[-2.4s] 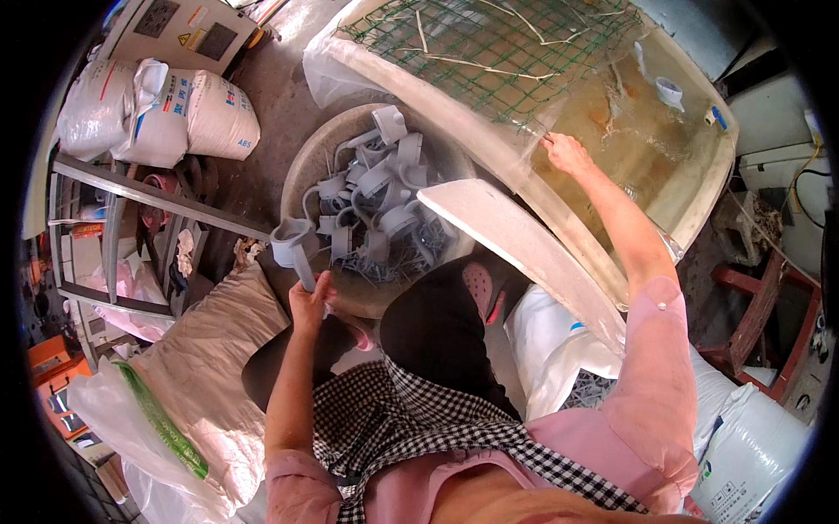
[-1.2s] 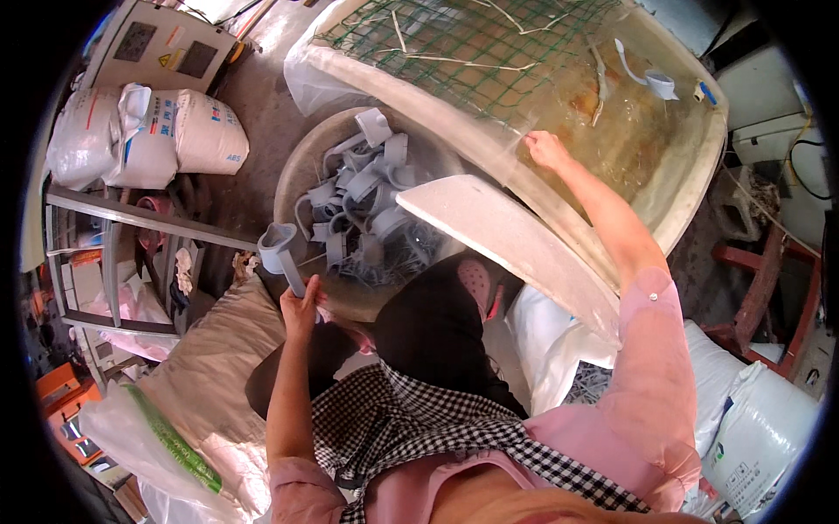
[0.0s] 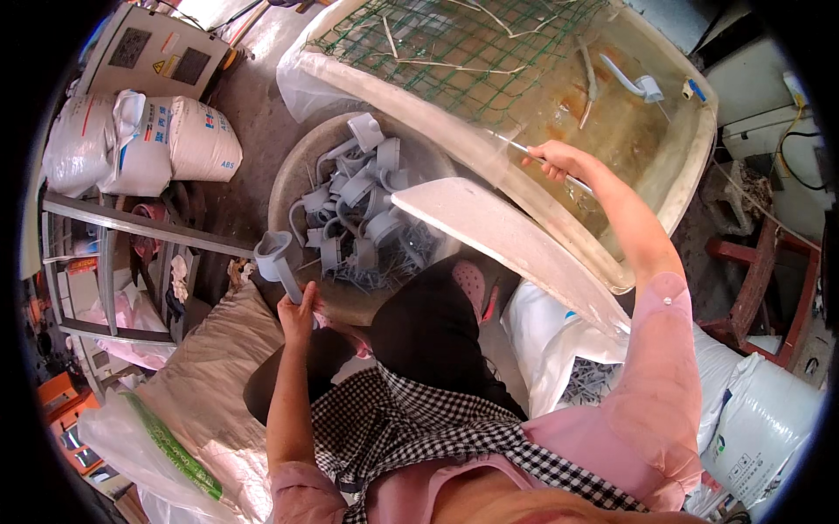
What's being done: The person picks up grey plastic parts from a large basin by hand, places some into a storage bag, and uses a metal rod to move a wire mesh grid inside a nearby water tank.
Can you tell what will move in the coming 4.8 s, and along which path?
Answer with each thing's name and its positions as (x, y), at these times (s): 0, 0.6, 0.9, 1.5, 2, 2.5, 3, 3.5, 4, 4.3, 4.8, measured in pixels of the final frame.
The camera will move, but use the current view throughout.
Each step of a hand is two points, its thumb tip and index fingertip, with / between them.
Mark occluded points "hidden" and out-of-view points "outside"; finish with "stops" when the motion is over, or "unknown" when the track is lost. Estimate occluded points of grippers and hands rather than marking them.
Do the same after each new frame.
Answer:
long metal rod: (569, 177) (575, 173) (565, 177) (565, 184) (567, 187) (559, 180) (564, 171) (560, 182) (687, 242) (746, 277) (743, 282)
grey plastic jug top with handle: (275, 258) (268, 263) (268, 261) (268, 264) (264, 267) (263, 267) (258, 268) (258, 271) (256, 257) (264, 251) (258, 260)
grey plastic jug top with handle: (645, 88) (645, 88) (645, 88) (645, 88) (645, 88) (645, 88) (645, 88) (645, 88) (645, 88) (645, 88) (714, 180)
right hand: (528, 149)/(524, 164) (529, 140)/(530, 155) (513, 139)/(511, 154) (512, 142)/(510, 157) (515, 145)/(518, 166) (509, 142)/(514, 158) (568, 171)/(577, 189) (513, 148)/(523, 161) (674, 232)/(673, 224) (741, 267)/(739, 260) (727, 246)/(729, 249)

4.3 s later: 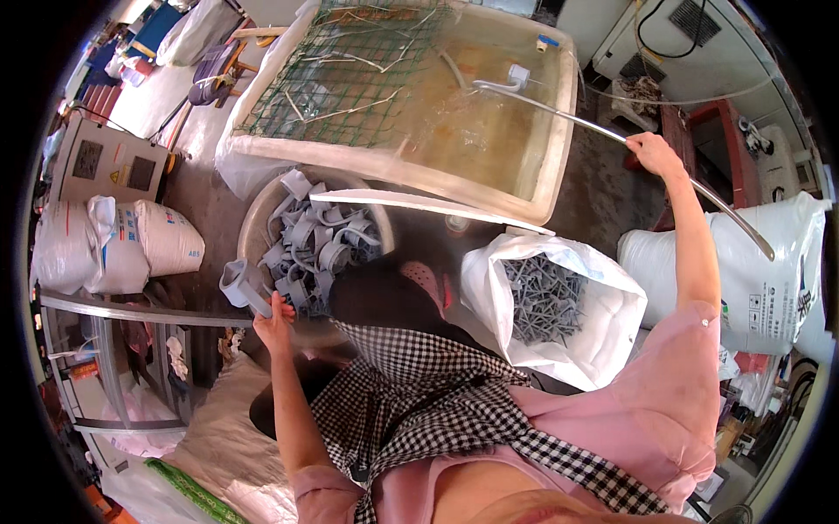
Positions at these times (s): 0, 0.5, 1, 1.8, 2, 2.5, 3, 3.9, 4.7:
long metal rod: (629, 143) (637, 151) (572, 139) (529, 134) (569, 130) (486, 108) (404, 121) stops
grey plastic jug top with handle: (240, 284) (237, 293) (240, 293) (237, 302) (239, 296) (244, 299) (204, 321) (215, 340) (145, 423)
grey plastic jug top with handle: (515, 79) (510, 76) (452, 73) hidden hidden hidden hidden hidden hidden
grey plastic jug top with handle: hidden hidden hidden hidden hidden hidden hidden (228, 250) (145, 372)
left hand: (274, 294)/(281, 299) (270, 301)/(278, 307) (274, 299)/(282, 306) (271, 307)/(279, 314) (274, 303)/(282, 311) (272, 310)/(281, 317) (221, 315)/(235, 327) (213, 322)/(224, 312) (172, 415)/(183, 414)
right hand: (630, 143)/(627, 141) (616, 140)/(622, 143) (551, 131)/(553, 132) (512, 131)/(514, 130) (577, 133)/(579, 129) (555, 151)/(548, 144) (291, 123)/(290, 108) (244, 229)/(220, 217) (271, 229)/(260, 197)

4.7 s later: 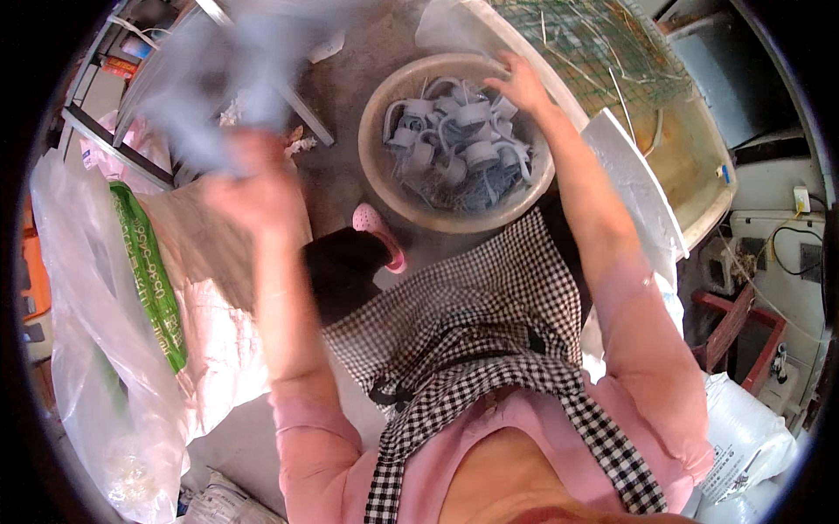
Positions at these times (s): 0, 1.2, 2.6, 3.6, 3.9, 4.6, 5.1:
grey plastic jug top with handle: (184, 111) (111, 342) (126, 414) (276, 259) (256, 261) hidden hidden
grey plastic jug top with handle: (269, 52) (78, 305) (60, 328) (293, 115) (282, 127) hidden hidden
grey plastic jug top with handle: hidden hidden hidden hidden hidden (477, 165) (438, 86)
left hand: (238, 131)/(251, 147) (72, 357)/(81, 347) (120, 376)/(119, 375) (293, 240)/(282, 207) (276, 241)/(266, 214) (104, 290)/(88, 296) (447, 151)/(417, 121)
right hand: (487, 88)/(502, 59) (491, 74)/(487, 47) (483, 88)/(488, 54) (289, 110)/(315, 33) (325, 58)/(304, 61) (466, 162)/(474, 163) (464, 61)/(441, 66)

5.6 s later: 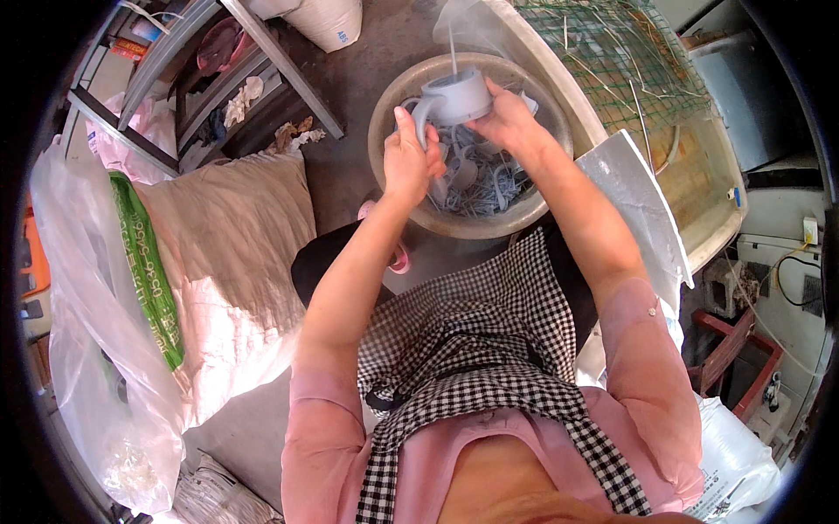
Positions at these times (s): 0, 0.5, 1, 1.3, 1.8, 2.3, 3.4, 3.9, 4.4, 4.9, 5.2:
grey plastic jug top with handle: (452, 100) (453, 97) (453, 91) (452, 99) (444, 95) (429, 90) (376, 97) (350, 89) (349, 94) (366, 110) (395, 76)
grey plastic jug top with handle: hidden hidden hidden hidden hidden hidden (477, 119) (459, 116) (457, 113) (474, 87) (475, 101)
left hand: (398, 107)/(435, 137) (472, 137)/(455, 107) (477, 131)/(452, 100) (481, 137)/(455, 115) (475, 131)/(451, 116) (430, 114)/(421, 123) (420, 111)/(412, 104) (402, 101)/(390, 90) (397, 102)/(388, 92) (400, 104)/(398, 102) (420, 109)/(439, 120)
right hand: (489, 80)/(467, 77) (485, 71)/(465, 84) (483, 63)/(459, 77) (486, 70)/(466, 90) (478, 66)/(462, 83) (469, 77)/(451, 88) (505, 137)/(473, 98) (464, 107)/(462, 101) (465, 90)/(456, 91) (485, 71)/(479, 58) (500, 73)/(482, 78)

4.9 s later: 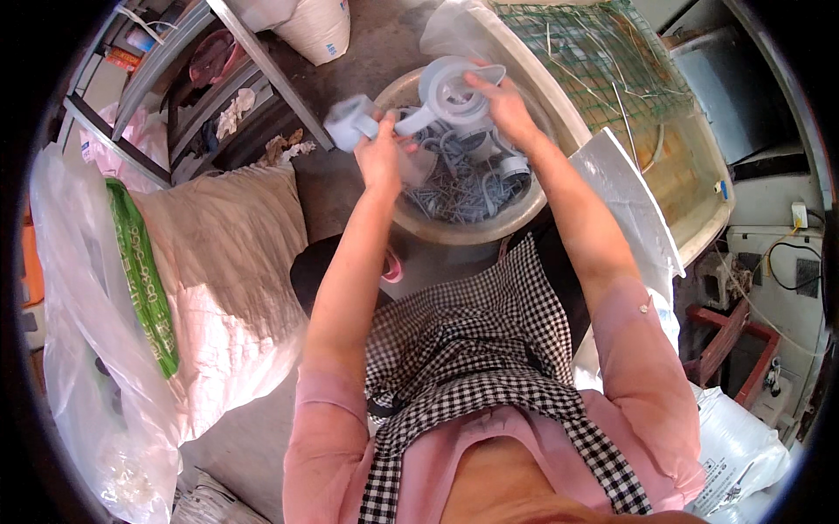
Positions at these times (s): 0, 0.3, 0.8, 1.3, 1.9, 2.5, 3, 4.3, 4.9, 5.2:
long metal rod: (628, 130) (628, 130) (628, 130) (628, 130) (628, 130) (628, 130) (628, 130) (731, 332) (695, 295) (682, 262)
grey plastic jug top with handle: (351, 122) (379, 86) (357, 97) (375, 95) (387, 98) (372, 89) (372, 97) (423, 85) (423, 94) (420, 98)
grey plastic jug top with handle: (456, 94) (458, 108) (439, 98) (443, 93) (448, 105) (452, 92) (671, 181) (663, 187) (653, 160) hidden
left hand: (385, 114)/(382, 113) (405, 117)/(423, 128) (414, 118)/(411, 140) (455, 137)/(437, 137) (447, 133)/(434, 146) (417, 126)/(416, 136) (399, 129)/(407, 153) (443, 125)/(435, 148) (444, 137)/(435, 158) (438, 140)/(432, 161)
right hand: (467, 78)/(460, 66) (480, 80)/(463, 86) (441, 118)/(449, 72) (435, 127)/(444, 75) (453, 127)/(453, 93) (456, 106)/(462, 75) (668, 172)/(666, 175) (709, 361)/(711, 356) (683, 312)/(683, 307) (672, 270)/(671, 266)

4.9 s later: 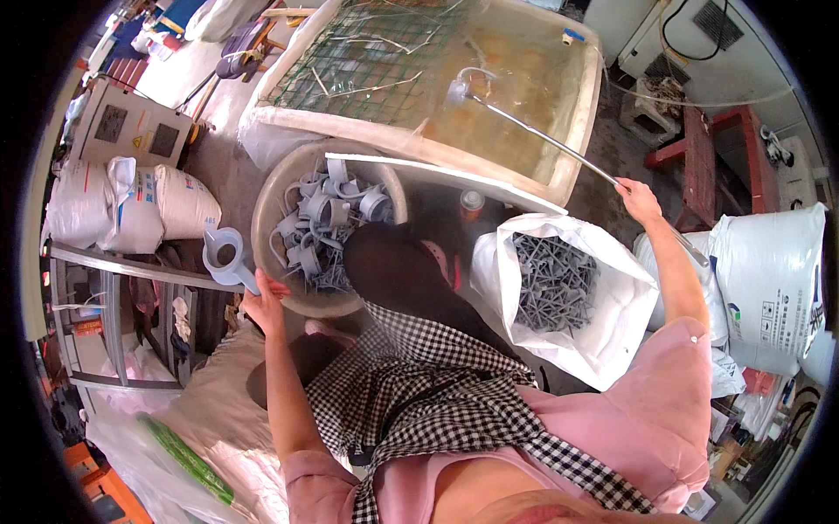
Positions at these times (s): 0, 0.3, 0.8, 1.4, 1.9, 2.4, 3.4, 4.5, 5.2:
long metal rod: (596, 170) (564, 147) (496, 116) (503, 115) (561, 120) (540, 124) (407, 91) stops
grey plastic jug top with handle: (227, 257) (232, 256) (233, 269) (229, 285) (222, 282) (216, 279) hidden hidden hidden
grey plastic jug top with handle: hidden hidden hidden hidden hidden hidden (319, 194) (254, 234) (254, 245)
left hand: (258, 269)/(271, 280) (262, 269)/(275, 280) (262, 279)/(273, 290) (260, 287)/(271, 299) (251, 289)/(264, 301) (246, 288)/(258, 300) (169, 488)/(162, 488) (251, 266)/(263, 266) (281, 253)/(274, 262)
right hand: (618, 186)/(618, 180) (576, 158)/(576, 153) (493, 117)/(495, 115) (505, 116)/(504, 112) (574, 128)/(574, 123) (612, 179)/(611, 172) (336, 205)/(320, 200) (287, 229)/(259, 207) (274, 242)/(249, 226)

